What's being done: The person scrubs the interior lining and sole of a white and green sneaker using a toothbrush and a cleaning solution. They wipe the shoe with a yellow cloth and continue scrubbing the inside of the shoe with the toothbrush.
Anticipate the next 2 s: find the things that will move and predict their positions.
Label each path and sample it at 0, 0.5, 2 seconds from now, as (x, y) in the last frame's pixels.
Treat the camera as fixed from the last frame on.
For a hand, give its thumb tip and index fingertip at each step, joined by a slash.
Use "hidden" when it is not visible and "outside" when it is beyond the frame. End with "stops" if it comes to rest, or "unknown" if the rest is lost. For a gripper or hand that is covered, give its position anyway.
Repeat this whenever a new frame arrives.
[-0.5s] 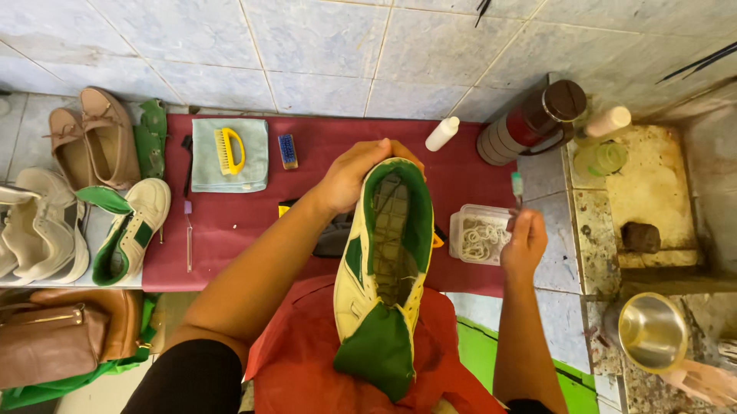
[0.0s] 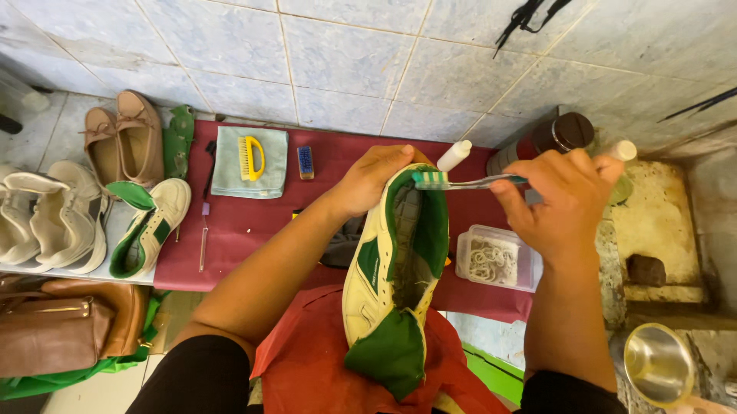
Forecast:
toothbrush with green bristles: (474, 182) (459, 184) (483, 197)
left hand: (413, 154)/(436, 181) (417, 152)/(437, 186) (437, 158)/(427, 197)
right hand: (492, 185)/(509, 187) (477, 188)/(488, 182) (477, 202)/(534, 219)

